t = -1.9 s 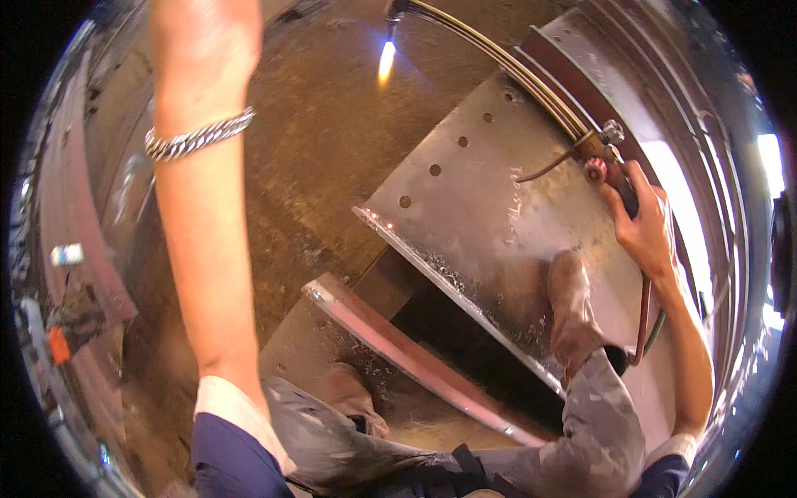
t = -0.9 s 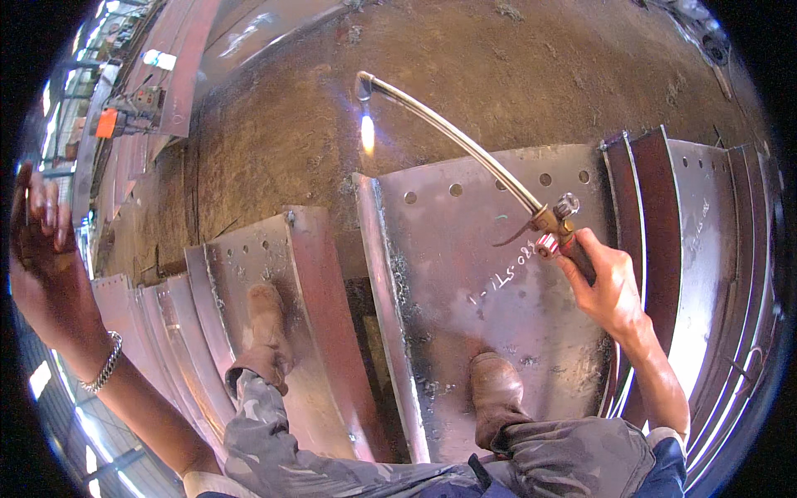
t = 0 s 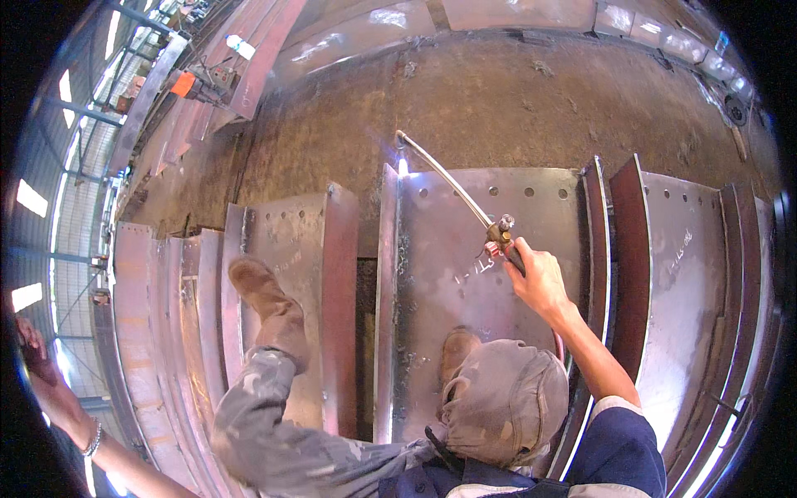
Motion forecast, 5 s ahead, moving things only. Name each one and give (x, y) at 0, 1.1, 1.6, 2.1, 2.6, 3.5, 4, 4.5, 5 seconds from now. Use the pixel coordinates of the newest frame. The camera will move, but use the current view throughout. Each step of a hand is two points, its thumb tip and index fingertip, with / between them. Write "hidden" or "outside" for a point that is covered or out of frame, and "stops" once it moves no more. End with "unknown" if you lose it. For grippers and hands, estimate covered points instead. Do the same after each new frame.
gas cutting torch: (481, 217) (473, 233) (485, 234) (482, 239) (521, 243) (472, 242) (470, 244) (508, 248) (599, 270)
right hand: (509, 266)/(517, 255) (497, 291)/(507, 282) (499, 306)/(515, 286) (486, 304)/(490, 275) (529, 327)/(526, 305) (491, 308)/(490, 293) (489, 307)/(489, 293) (516, 314)/(519, 301) (576, 339)/(579, 330)

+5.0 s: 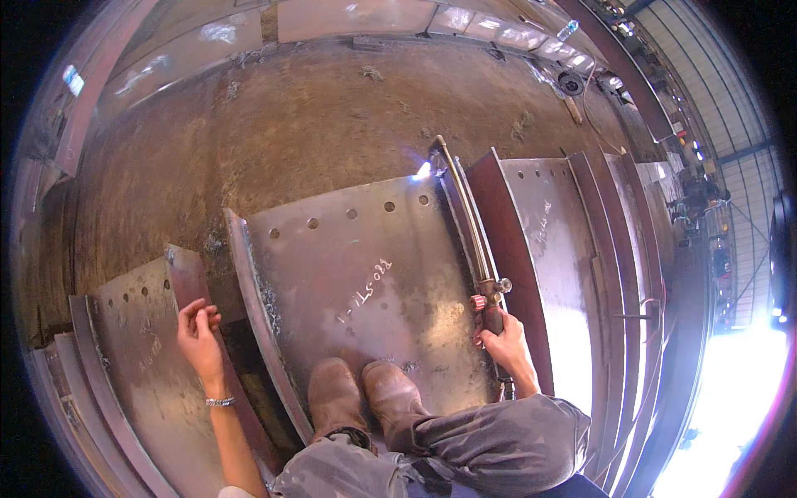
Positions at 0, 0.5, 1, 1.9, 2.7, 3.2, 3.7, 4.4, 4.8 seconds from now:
gas cutting torch: (483, 264) (421, 287) (467, 277) (439, 287) (451, 283) (430, 288) (458, 282) (437, 286) (450, 283)
left hand: (199, 309)/(203, 302) (205, 337)/(209, 331) (241, 350)/(245, 347) (246, 351)/(250, 350) (255, 347)/(252, 348) (258, 350)/(253, 348) stops
right hand: (485, 331)/(482, 322) (447, 350)/(447, 335) (469, 340)/(473, 330) (458, 350)/(457, 339) (463, 347)/(463, 337) (452, 351)/(451, 339) (463, 344)/(465, 334) (451, 350)/(452, 340) (462, 347)/(457, 335)

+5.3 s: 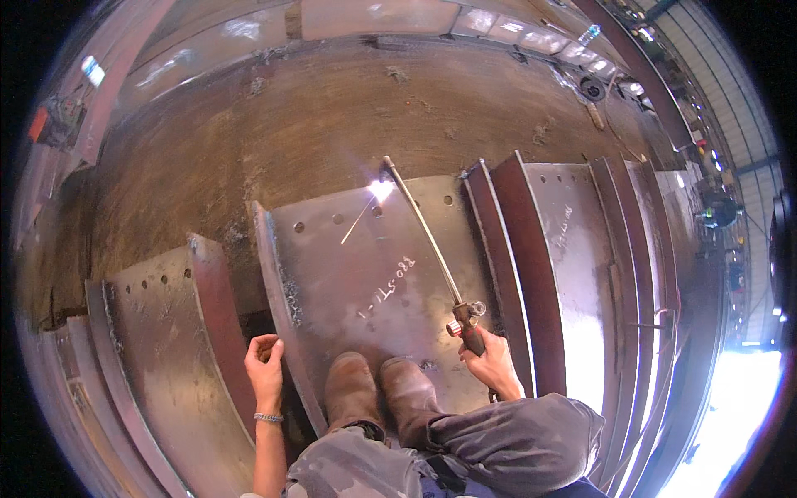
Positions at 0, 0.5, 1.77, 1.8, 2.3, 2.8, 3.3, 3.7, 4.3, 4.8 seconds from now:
gas cutting torch: (453, 288) (482, 279) (476, 286) (476, 286) (490, 277) (494, 276) (483, 279) (493, 276) (506, 276) (467, 281)
right hand: (465, 350)/(467, 340) (482, 343)/(485, 333) (478, 349)/(480, 340) (477, 349)/(479, 340) (491, 344)/(491, 330) (490, 342)/(493, 331) (482, 343)/(484, 333) (495, 342)/(497, 328) (502, 339)/(501, 331) (475, 337)/(472, 325)

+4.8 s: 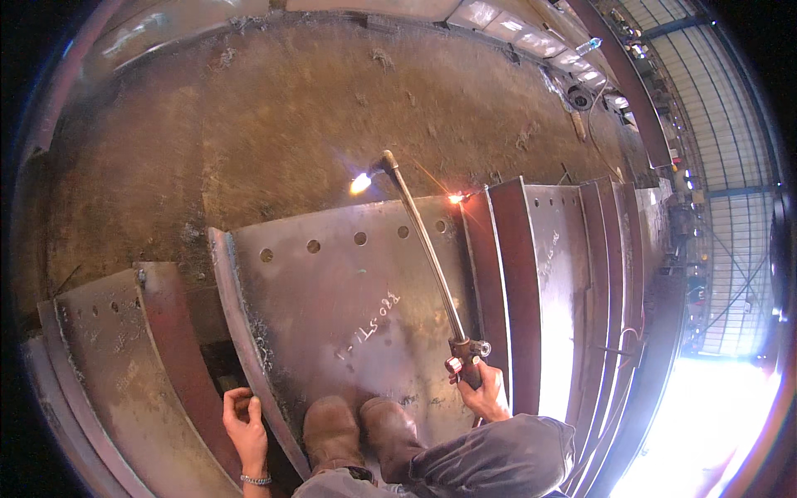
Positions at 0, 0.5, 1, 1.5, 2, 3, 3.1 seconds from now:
gas cutting torch: (455, 319) (457, 313) (497, 310) (476, 322) (479, 324) (507, 333) (480, 293)
left hand: (254, 398)/(249, 394) (256, 400)/(245, 396) (253, 396)/(243, 392) (239, 377)/(232, 375) (389, 264)/(372, 270) (504, 282)/(491, 292) (508, 270)/(494, 283)
right hand: (461, 378)/(458, 366) (459, 373)/(458, 361) (484, 373)/(485, 358) (469, 381)/(473, 371) (475, 382)/(482, 368) (496, 399)/(488, 385) (511, 407)/(513, 390)

